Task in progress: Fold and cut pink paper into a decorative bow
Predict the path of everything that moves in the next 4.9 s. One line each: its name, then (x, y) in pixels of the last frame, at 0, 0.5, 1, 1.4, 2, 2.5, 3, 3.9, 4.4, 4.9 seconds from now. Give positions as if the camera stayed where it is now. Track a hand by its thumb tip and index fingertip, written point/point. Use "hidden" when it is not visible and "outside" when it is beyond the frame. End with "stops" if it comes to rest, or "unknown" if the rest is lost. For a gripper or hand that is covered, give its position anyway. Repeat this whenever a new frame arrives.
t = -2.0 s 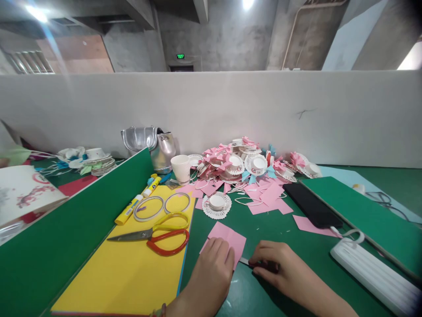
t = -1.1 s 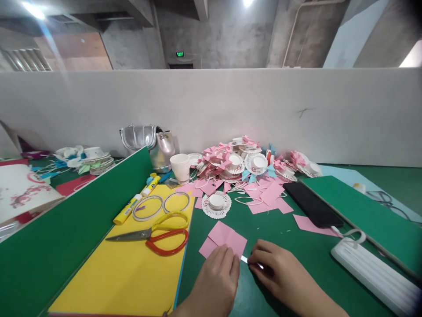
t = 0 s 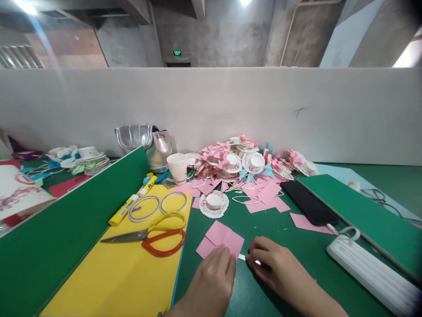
folded pink paper: (221, 242) (223, 243) (222, 242) (222, 241) (222, 241) (222, 241) (222, 241) (223, 241) (228, 244) (234, 239)
slim pink and silver craft knife: (262, 265) (265, 264) (264, 262) (263, 259) (263, 253) (261, 248) (258, 238) (265, 241) (279, 238) (279, 238)
left hand: (232, 264)/(236, 260) (236, 264)/(237, 262) (235, 269)/(239, 260) (232, 269)/(239, 257) (231, 269)/(240, 258) (232, 270)/(240, 258) (233, 269)/(239, 259) (227, 264)/(238, 262) (219, 245)/(227, 246) (239, 246)/(239, 254)
right hand: (252, 257)/(249, 270) (254, 258)/(254, 271) (253, 256)/(249, 267) (249, 254)/(242, 262) (248, 249)/(244, 257) (244, 247)/(239, 252) (243, 242)/(238, 247) (251, 238)/(246, 243) (239, 247)/(236, 254) (243, 242)/(242, 250)

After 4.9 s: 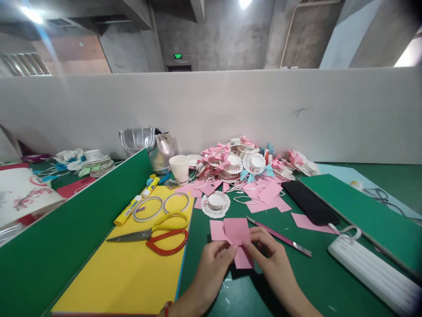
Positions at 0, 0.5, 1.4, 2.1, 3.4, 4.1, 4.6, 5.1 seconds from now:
folded pink paper: (235, 238) (238, 243) (234, 238) (251, 222) (254, 228) stops
left hand: (239, 244)/(240, 252) (241, 248)/(245, 251) (240, 236)/(242, 241) (245, 257)/(249, 235) (240, 236)/(237, 239) (242, 237)/(239, 245) (241, 235)/(237, 246) (237, 232)/(226, 234)
right hand: (243, 240)/(243, 248) (242, 235)/(245, 226) (246, 239)/(237, 241) (254, 232)/(251, 230) (248, 238)/(247, 243) (249, 236)/(250, 244) (248, 237)/(251, 247) (250, 235)/(248, 238)

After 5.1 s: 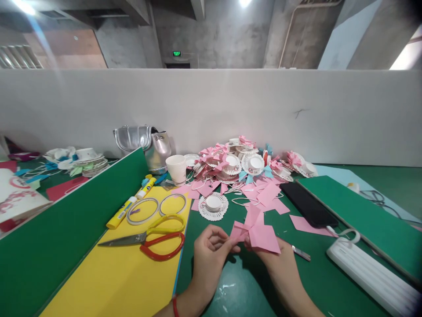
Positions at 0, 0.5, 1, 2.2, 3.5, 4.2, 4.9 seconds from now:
folded pink paper: (255, 232) (256, 232) (255, 235) (256, 235) (266, 222) (254, 241) (254, 282)
left hand: (236, 238)/(225, 239) (240, 244)/(233, 239) (238, 243)/(227, 245) (241, 241)/(236, 237) (230, 243)/(219, 239) (239, 246)/(226, 241) (234, 268)/(236, 255)
right hand: (249, 241)/(247, 243) (249, 240)/(249, 246) (248, 241)/(248, 249) (252, 242)/(251, 242) (254, 234)/(263, 236) (254, 254)/(255, 248) (259, 231)/(257, 231)

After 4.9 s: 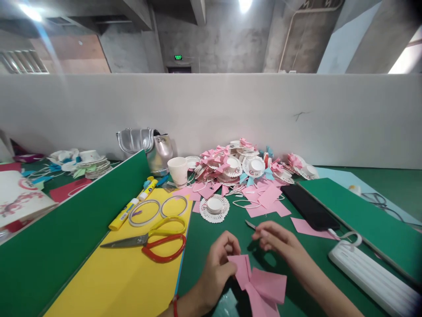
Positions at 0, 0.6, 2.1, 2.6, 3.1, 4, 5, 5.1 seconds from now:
folded pink paper: (256, 284) (257, 241) (229, 227) (228, 229) (226, 230) (225, 229) stops
left hand: (236, 270)/(238, 257) (234, 245)/(236, 246) (239, 244)/(236, 237) (239, 242)/(234, 238) (236, 239)/(231, 239) (233, 237)/(230, 239) (231, 233)/(227, 233) (230, 234)/(227, 235)
right hand: (261, 233)/(259, 233) (264, 235)/(268, 231) (247, 248)/(246, 253) (241, 245)/(243, 253) (238, 249)/(239, 255) (237, 246)/(236, 260) (238, 246)/(235, 253) (238, 246)/(235, 254)

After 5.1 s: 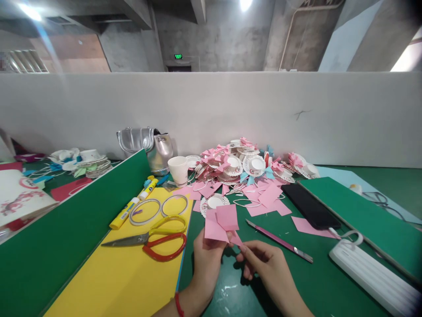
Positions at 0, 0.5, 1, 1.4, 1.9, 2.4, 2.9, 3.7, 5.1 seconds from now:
left hand: (231, 233)/(228, 234) (235, 235)/(228, 229) (239, 240)/(233, 238) (241, 240)/(233, 232) (237, 240)/(227, 239) (238, 241)/(229, 237) (238, 241)/(229, 242) (235, 242)/(229, 233) (239, 242)/(233, 237)
right hand: (238, 244)/(235, 253) (240, 243)/(240, 255) (238, 244)/(242, 258) (239, 244)/(241, 260) (241, 244)/(241, 262) (238, 248)/(241, 267) (240, 244)/(246, 272) (239, 244)/(243, 263) unknown

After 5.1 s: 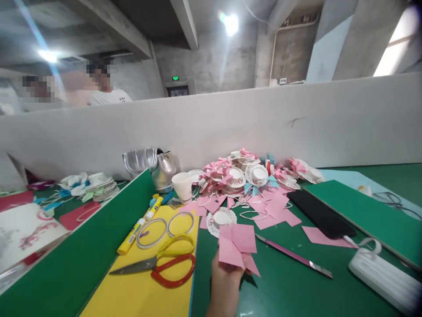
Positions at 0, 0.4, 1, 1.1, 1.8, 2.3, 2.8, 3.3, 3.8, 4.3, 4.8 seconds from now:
folded pink paper: (237, 247) (239, 248) (234, 245) (236, 246) (238, 245) (239, 245) (245, 247) (247, 249) (245, 251) (244, 250) (240, 244)
left hand: (250, 260)/(243, 255) (250, 259)/(247, 264) (245, 255)/(243, 256) (246, 255)/(243, 257) (242, 258)/(242, 252) (243, 259)/(238, 249) (252, 261)/(244, 248) (253, 272)/(241, 244) (253, 264)/(239, 253) (252, 263)/(246, 253) (254, 262)/(245, 252)

